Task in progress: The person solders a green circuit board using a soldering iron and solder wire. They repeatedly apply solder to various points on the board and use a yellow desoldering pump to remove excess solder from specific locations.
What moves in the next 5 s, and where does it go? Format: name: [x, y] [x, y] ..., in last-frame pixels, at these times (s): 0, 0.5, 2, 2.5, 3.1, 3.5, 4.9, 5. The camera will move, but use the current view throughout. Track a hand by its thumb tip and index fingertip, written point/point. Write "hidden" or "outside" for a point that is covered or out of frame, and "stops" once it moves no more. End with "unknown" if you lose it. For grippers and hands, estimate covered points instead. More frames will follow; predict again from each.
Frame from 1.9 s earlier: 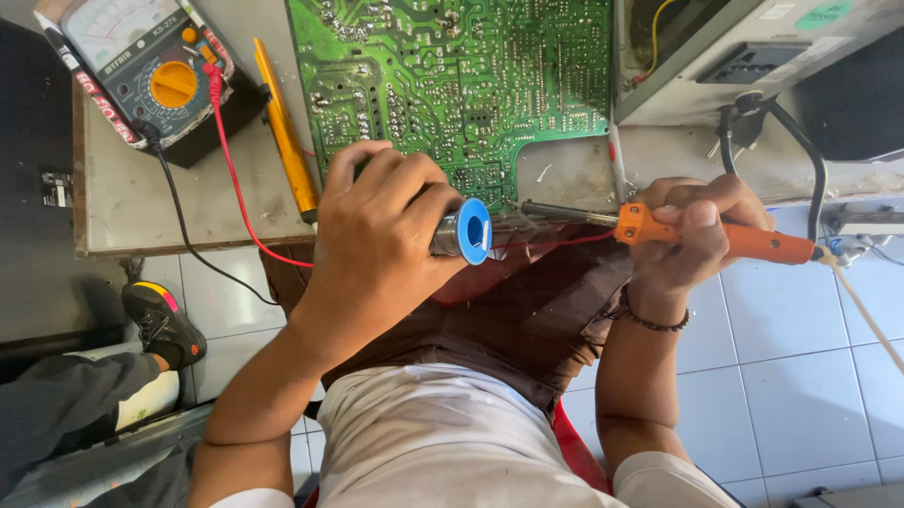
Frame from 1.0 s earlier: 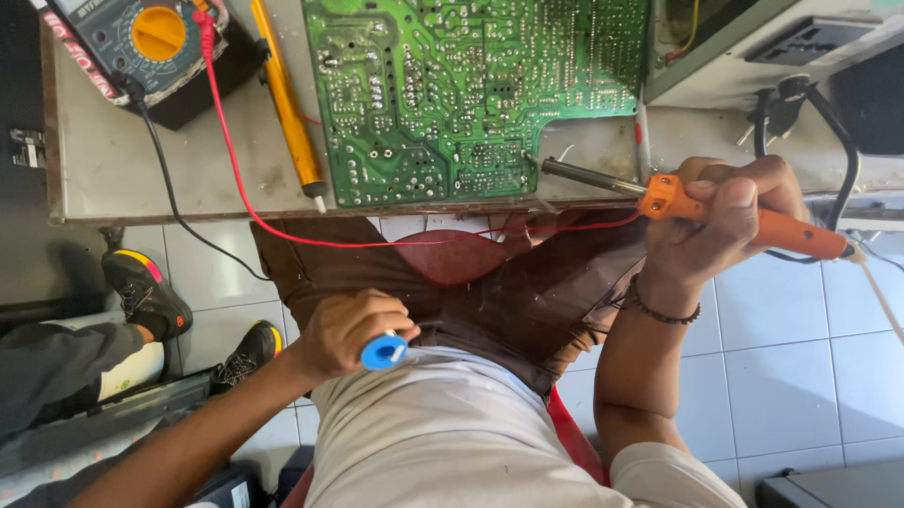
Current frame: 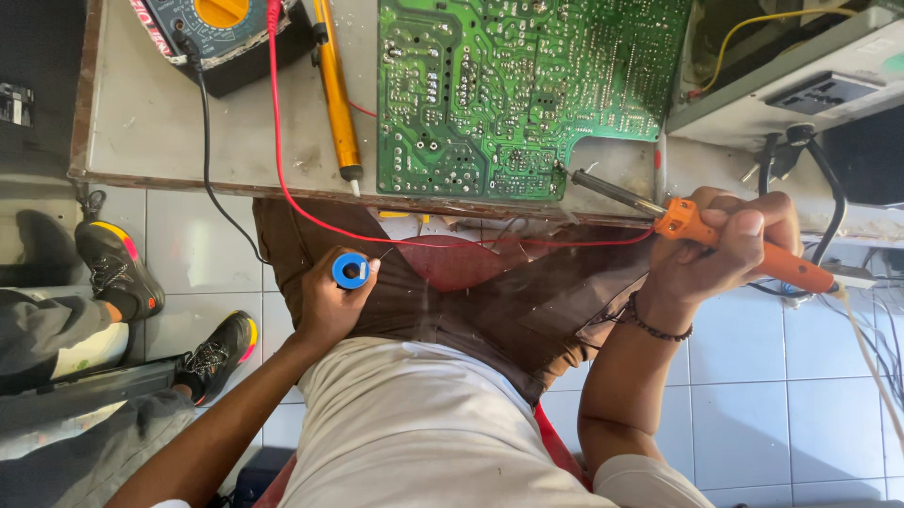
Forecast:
orange soldering iron: [703, 230] [702, 230] [681, 202] [658, 208] [655, 206] stops
right hand: [751, 218]/[717, 236] [750, 217]/[718, 239] [712, 227]/[704, 195] [670, 234]/[675, 196] [669, 229]/[668, 197] [670, 226]/[668, 192] stops

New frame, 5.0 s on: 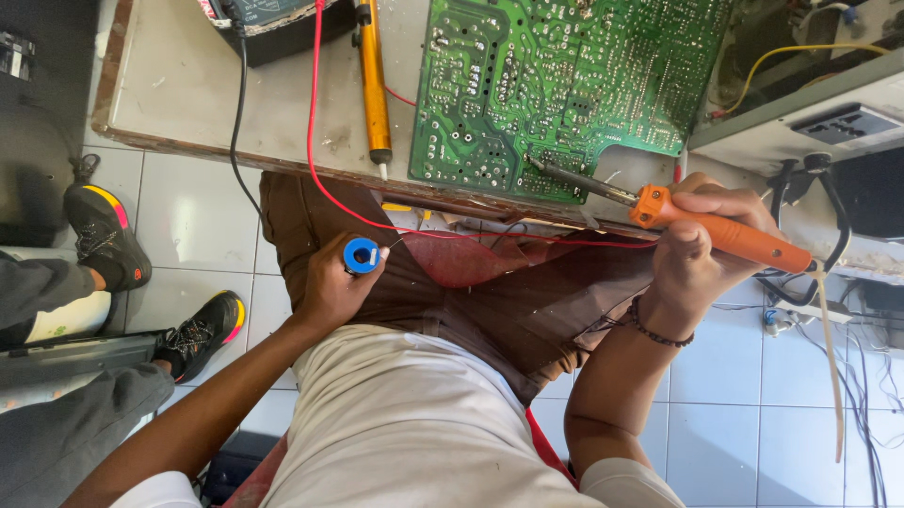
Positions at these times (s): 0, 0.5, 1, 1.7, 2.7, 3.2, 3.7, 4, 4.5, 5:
orange soldering iron: [675, 213] [703, 219] [691, 220] [673, 266] [663, 273] [702, 243] [670, 248] stops
blue spool of solder wire: [360, 255] [360, 256] [361, 256] [486, 362] [515, 294] [467, 218] [466, 219] [469, 219] [476, 218] [486, 215]
left hand: [387, 252]/[366, 263] [386, 252]/[364, 264] [386, 252]/[365, 265] [538, 360]/[526, 346] [564, 303]/[556, 286] [516, 231]/[465, 199] [516, 230]/[462, 201] [520, 226]/[464, 201] [512, 196]/[468, 197] [507, 186]/[476, 195]
right hand: [690, 233]/[691, 205] [742, 236]/[730, 213] [711, 239]/[712, 212] [676, 323]/[663, 308] [642, 314]/[664, 301] [755, 231]/[720, 247] [704, 232]/[686, 244] [699, 237]/[674, 243] [695, 229]/[674, 248] [695, 229]/[674, 247]

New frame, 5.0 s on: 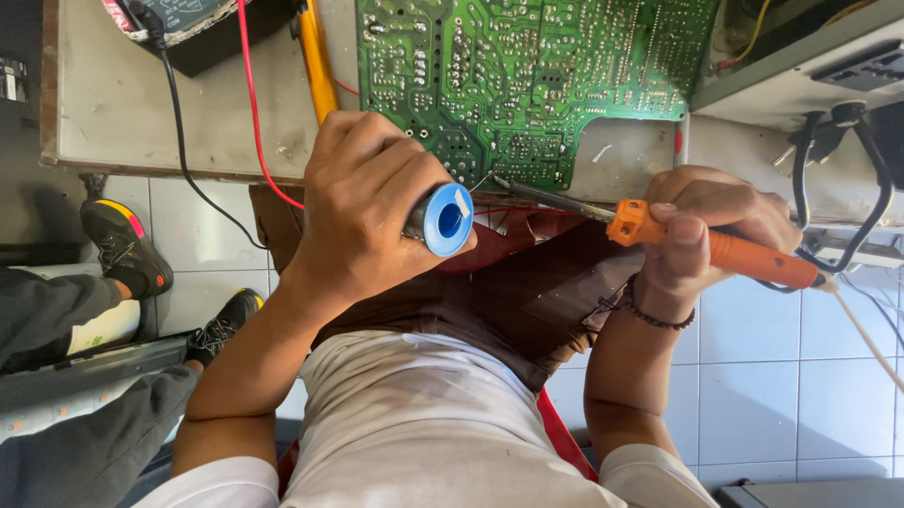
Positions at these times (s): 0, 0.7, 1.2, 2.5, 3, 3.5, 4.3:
orange soldering iron: [658, 231] [663, 225] [659, 225] [560, 245] [617, 229] [659, 191] [703, 191]
blue spool of solder wire: [441, 219] [445, 217] [443, 217] [451, 341] [441, 328] [443, 296] [398, 188]
left hand: [462, 184]/[426, 199] [492, 202]/[437, 193] [486, 195]/[431, 198] [479, 355]/[487, 321] [481, 339]/[490, 304] [482, 305]/[483, 269] [443, 186]/[424, 162]
right hand: [685, 213]/[669, 229] [697, 210]/[676, 217] [691, 201]/[672, 220] [504, 319]/[522, 317] [541, 311]/[568, 303] [565, 271]/[610, 280] [731, 189]/[734, 189]

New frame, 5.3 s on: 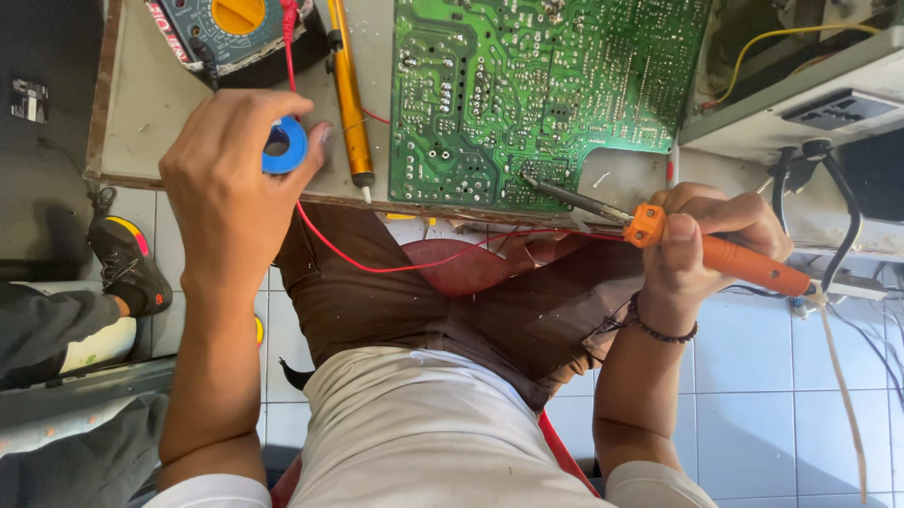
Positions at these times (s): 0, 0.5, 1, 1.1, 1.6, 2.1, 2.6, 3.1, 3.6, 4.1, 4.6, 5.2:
orange soldering iron: [671, 234] [670, 239] [670, 238] [671, 236] [668, 237] [665, 238] [667, 240] [667, 242] [690, 238] [679, 237] [668, 240] [660, 237]
yellow desoldering pump: [349, 95] [349, 95] [369, 50] [344, 42] [273, 64] [420, 180] [436, 186] [451, 178] [500, 188] [219, 225] [203, 206] [202, 193]
left hand: [320, 115]/[302, 113] [333, 89]/[326, 67] [369, 90]/[327, 23] [347, 75]/[331, 20] [368, 89]/outside [495, 206]/[477, 129] [505, 204]/[501, 151] [517, 195]/[520, 137] [548, 194]/[582, 133] [71, 346]/[215, 269] [148, 221]/[231, 231] [128, 244]/[149, 154]
right hand: [683, 217]/[693, 234] [686, 222]/[700, 242] [683, 220]/[690, 240] [682, 218]/[686, 236] [681, 216]/[685, 236] [678, 217]/[681, 240] [681, 220]/[686, 241] [678, 219]/[683, 239] [716, 224]/[717, 240] [704, 222]/[710, 241] [687, 218]/[703, 241] [674, 220]/[686, 235]

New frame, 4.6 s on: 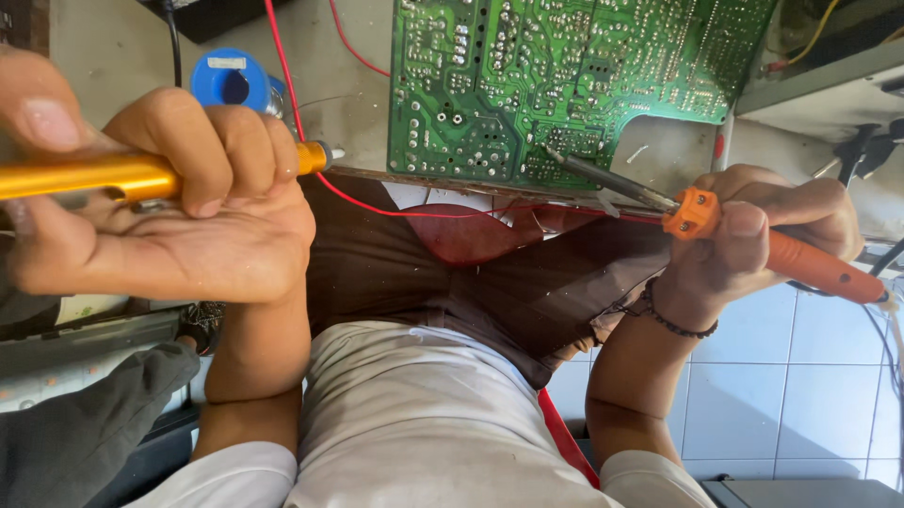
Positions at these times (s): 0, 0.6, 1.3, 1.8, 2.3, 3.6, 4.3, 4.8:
yellow desoldering pump: [141, 176] [134, 160] [133, 145] [145, 127] [171, 141] [412, 186] [651, 99] [179, 209]
left hand: [36, 208]/[188, 206] [28, 233]/[32, 106] outside/[68, 134] [2, 111]/[118, 138] [117, 95]/[120, 125] [517, 192]/[456, 62] [629, 150]/[682, 51] outside/[202, 247]
right hand: [746, 202]/[755, 227] [731, 204]/[734, 219] [735, 204]/[740, 228] [736, 203]/[740, 222] [728, 199]/[738, 223] [734, 200]/[734, 220] [735, 198]/[737, 225] [757, 194]/[755, 218]

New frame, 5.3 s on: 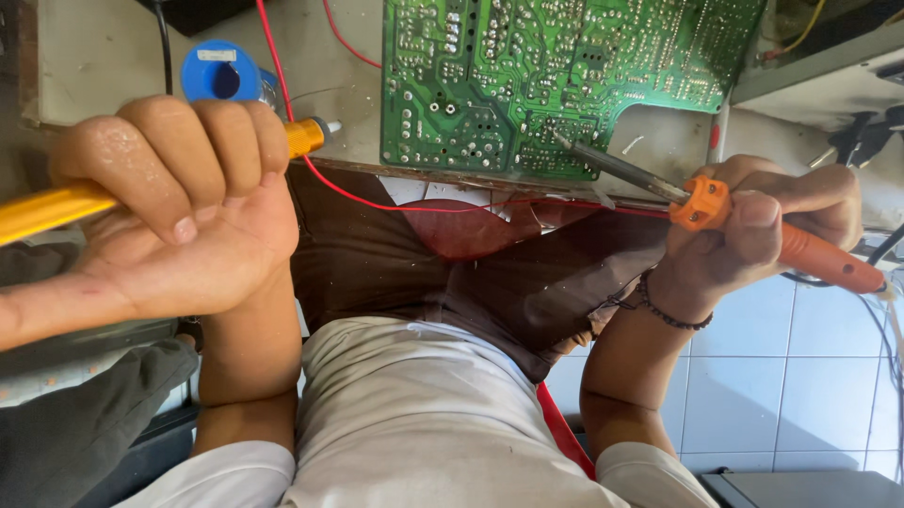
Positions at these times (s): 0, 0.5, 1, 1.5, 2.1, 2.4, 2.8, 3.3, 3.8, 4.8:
orange soldering iron: [723, 214] [718, 205] [724, 192] [722, 186] [733, 184] stops
blue spool of solder wire: [227, 78] [227, 78] [227, 78] [227, 78] [227, 78] [217, 91] [390, 142] [469, 140] [477, 129] [497, 122]
yellow desoldering pump: [148, 181] [116, 191] [169, 195] [348, 96] [374, 55] stops
left hand: outside/[172, 224] outside/[172, 214] [75, 273]/[224, 193] [337, 184]/[362, 164] [278, 125]/[197, 7] [266, 106]/[200, 39] [434, 172]/[413, 101] [474, 169]/[517, 74] [480, 168]/[529, 63] [500, 149]/[551, 60]
right hand: [762, 192]/[780, 221] [752, 182]/[753, 215] [754, 164]/[762, 205] [775, 155]/[750, 197] [846, 195]/[759, 177] [833, 181]/[749, 174] [821, 184]/[744, 176] [832, 187]/[750, 173] [834, 187]/[748, 178] [821, 187]/[742, 180]

